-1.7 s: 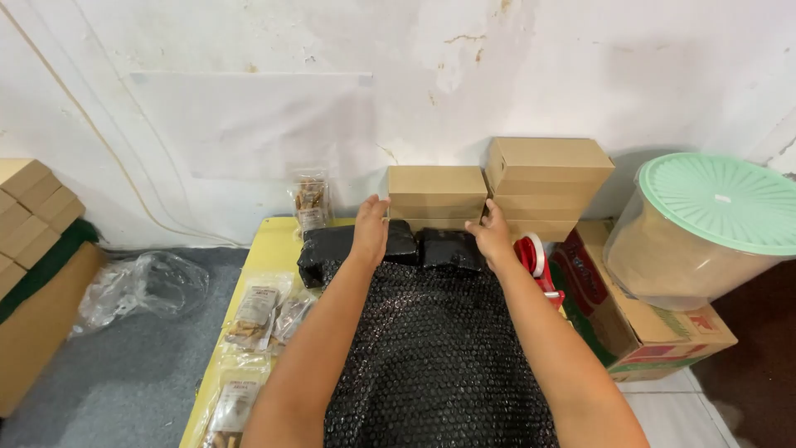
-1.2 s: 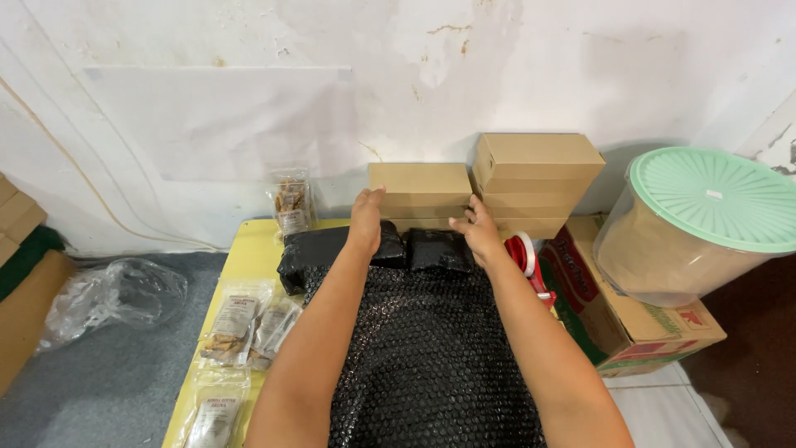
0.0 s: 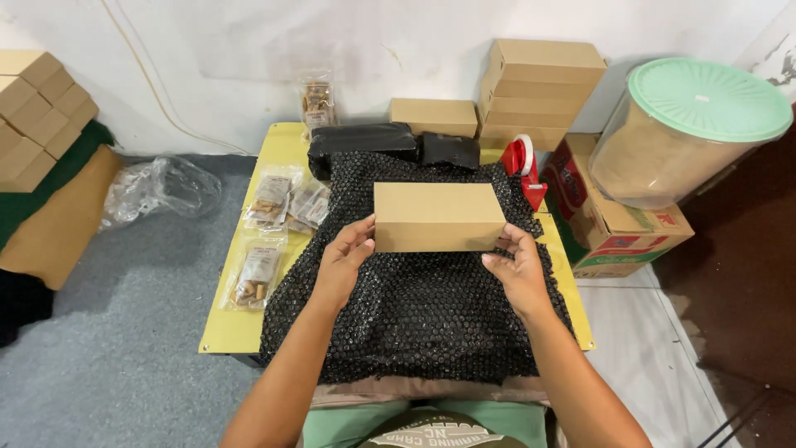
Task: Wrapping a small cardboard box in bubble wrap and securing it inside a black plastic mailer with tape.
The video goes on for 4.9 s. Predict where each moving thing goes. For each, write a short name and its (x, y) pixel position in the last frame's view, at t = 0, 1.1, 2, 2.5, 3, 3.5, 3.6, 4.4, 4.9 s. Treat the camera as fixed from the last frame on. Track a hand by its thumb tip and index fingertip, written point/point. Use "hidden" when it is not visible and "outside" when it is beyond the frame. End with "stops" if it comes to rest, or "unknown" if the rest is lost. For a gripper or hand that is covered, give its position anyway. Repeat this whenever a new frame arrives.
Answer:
small brown cardboard box: (439, 215) (439, 238) stops
black bubble wrap sheet: (425, 268) (425, 268) (426, 285) stops
left hand: (372, 243)/(374, 217) (383, 282)/(379, 249) (338, 283)/(314, 270) (346, 272)/(326, 261) (346, 252)/(338, 245) (380, 241)/(375, 229) (381, 244)/(375, 229) (379, 244)/(388, 231) (381, 238)/(383, 226)
right hand: (484, 258)/(505, 227) (473, 288)/(499, 256) (555, 261)/(557, 244) (518, 259)/(533, 237) (508, 249)/(518, 226) (497, 244)/(505, 219) (495, 245)/(503, 220) (476, 257)/(488, 223) (473, 257)/(486, 226)

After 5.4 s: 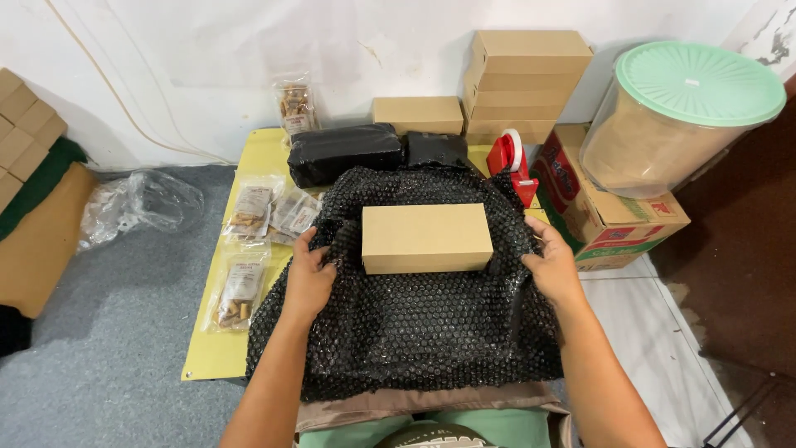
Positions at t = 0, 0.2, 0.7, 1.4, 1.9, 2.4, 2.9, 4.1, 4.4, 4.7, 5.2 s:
left hand: (333, 266)/(314, 230) (324, 272)/(305, 242) (370, 281)/(352, 261) (381, 289)/(363, 265) (377, 290)/(361, 267) (392, 381)/(400, 317) (361, 292)/(331, 264) (389, 312)/(365, 272) (385, 380)/(388, 317) (366, 352)/(380, 335) (364, 304)/(368, 297)
right hand: (524, 261)/(529, 218) (547, 263)/(555, 226) (504, 260)/(517, 228) (481, 280)/(487, 254) (479, 282)/(486, 255) (472, 325)/(468, 293) (485, 296)/(493, 266) (483, 296)/(499, 257) (476, 361)/(466, 319) (476, 366)/(463, 321) (508, 289)/(489, 280)

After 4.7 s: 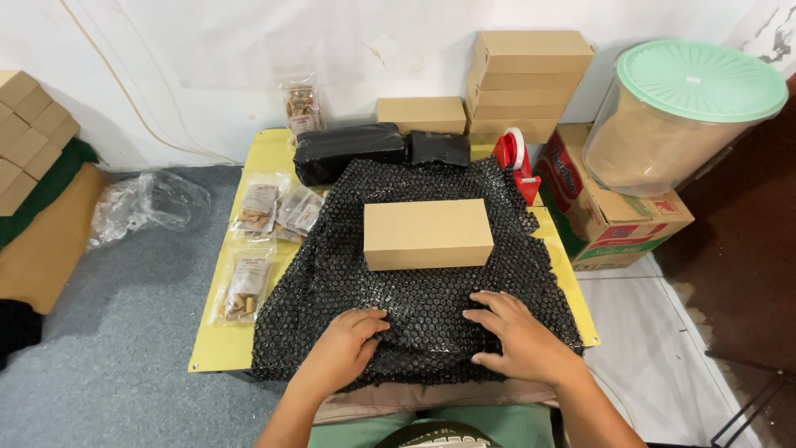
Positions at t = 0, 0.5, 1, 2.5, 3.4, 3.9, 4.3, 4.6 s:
black bubble wrap sheet: (424, 279) (427, 278) (431, 241) (422, 271) (419, 280) (420, 280) (429, 265) (429, 237)
left hand: (370, 345)/(384, 328) (369, 297)/(372, 290) (358, 229)/(361, 212) (348, 335)/(362, 325) (432, 350)/(441, 320) (428, 330)/(437, 308) (396, 272)/(404, 252) (361, 230)/(369, 213)
right hand: (479, 359)/(467, 315) (511, 283)/(492, 274) (504, 225)/(495, 216) (520, 298)/(514, 286) (458, 254)/(442, 233) (450, 307)/(448, 259) (513, 269)/(491, 255) (515, 222)/(501, 211)

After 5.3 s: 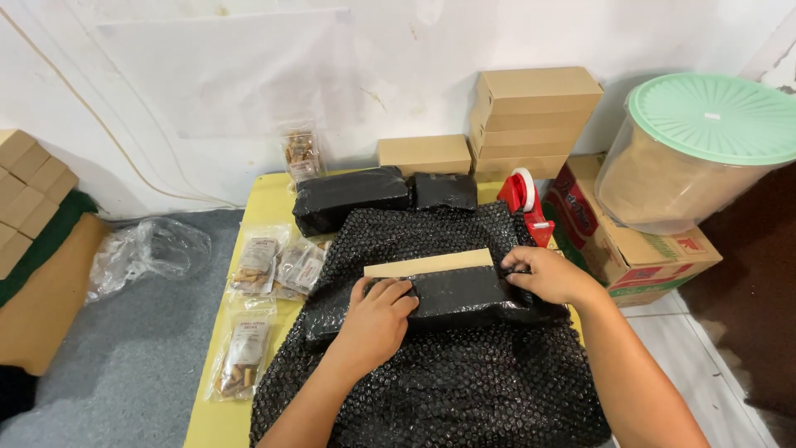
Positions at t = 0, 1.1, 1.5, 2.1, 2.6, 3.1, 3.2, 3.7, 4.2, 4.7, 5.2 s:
black bubble wrap sheet: (435, 292) (426, 292) (427, 291) (432, 279) (431, 286) (433, 287) (434, 288) (425, 284) (429, 295) (428, 297) (433, 341)
left hand: (402, 318)/(413, 301) (403, 321)/(414, 302) (403, 321)/(413, 301) (403, 307)/(424, 279) (400, 316)/(403, 301) (404, 316)/(399, 307) (406, 317)/(399, 309) (394, 313)/(401, 310) (400, 318)/(386, 291) (387, 339)/(376, 293) (397, 437)/(380, 420)
right hand: (516, 279)/(508, 270) (444, 227)/(439, 216) (456, 225)/(451, 217) (462, 294)/(454, 298) (460, 303)/(464, 301) (465, 311)/(472, 310) (463, 312)/(473, 313) (461, 255)/(468, 258) (463, 263)/(461, 245) (471, 305)/(480, 296) (495, 439)/(499, 423)

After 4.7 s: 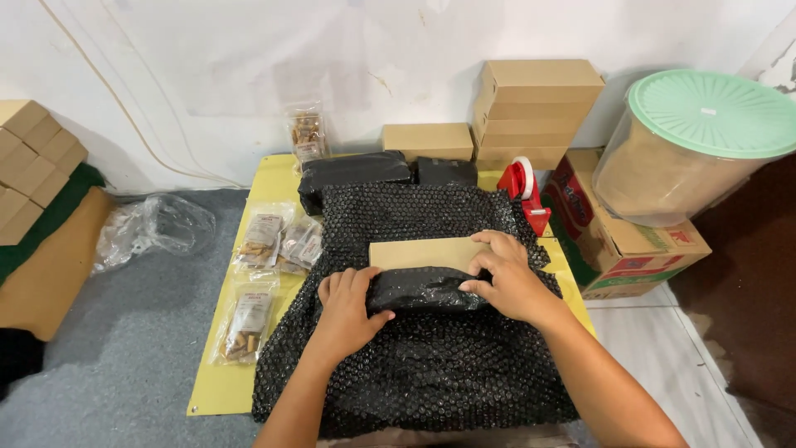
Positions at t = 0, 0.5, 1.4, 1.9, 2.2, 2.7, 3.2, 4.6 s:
small brown cardboard box: (427, 258) (427, 258) (440, 279) (433, 272) (433, 272) (432, 270) (431, 258) (429, 261)
black bubble wrap sheet: (427, 283) (430, 325) stops
left hand: (386, 317)/(378, 272) (393, 407)/(377, 392) (386, 325)/(365, 240) (389, 315)/(367, 248) (388, 315)/(364, 248) (388, 312)/(362, 247) (389, 313)/(359, 245) (348, 240)/(341, 221)
right hand: (467, 287)/(476, 279) (486, 412)/(489, 398) (478, 314)/(491, 232) (474, 306)/(480, 245) (477, 306)/(480, 247) (490, 286)/(482, 242) (489, 218)/(481, 233) (473, 231)/(487, 198)

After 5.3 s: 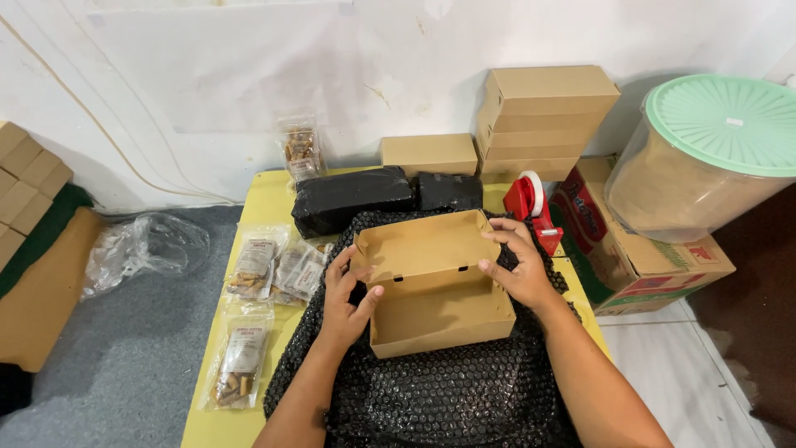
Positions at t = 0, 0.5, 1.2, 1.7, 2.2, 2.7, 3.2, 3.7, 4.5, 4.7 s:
small black wrapped packet: (448, 190) (448, 190) (448, 190) (448, 190) (448, 190) (448, 190) (451, 188) (456, 175) (447, 278) (441, 310)
left hand: (379, 286)/(376, 270) (379, 289)/(373, 268) (376, 286)/(383, 278) (330, 290)/(329, 269) (260, 266)/(267, 256) (426, 187)/(418, 187) (444, 170)/(425, 181) (449, 160)/(419, 168) (404, 278)/(393, 249) (405, 313)/(393, 282)
right hand: (477, 262)/(482, 234) (479, 275)/(474, 252) (479, 273)/(471, 268) (488, 269)/(485, 247) (508, 265)/(508, 234) (478, 186)/(493, 182) (469, 198)/(475, 187) (472, 181)/(490, 170) (475, 276)/(490, 234) (462, 307)/(468, 264)

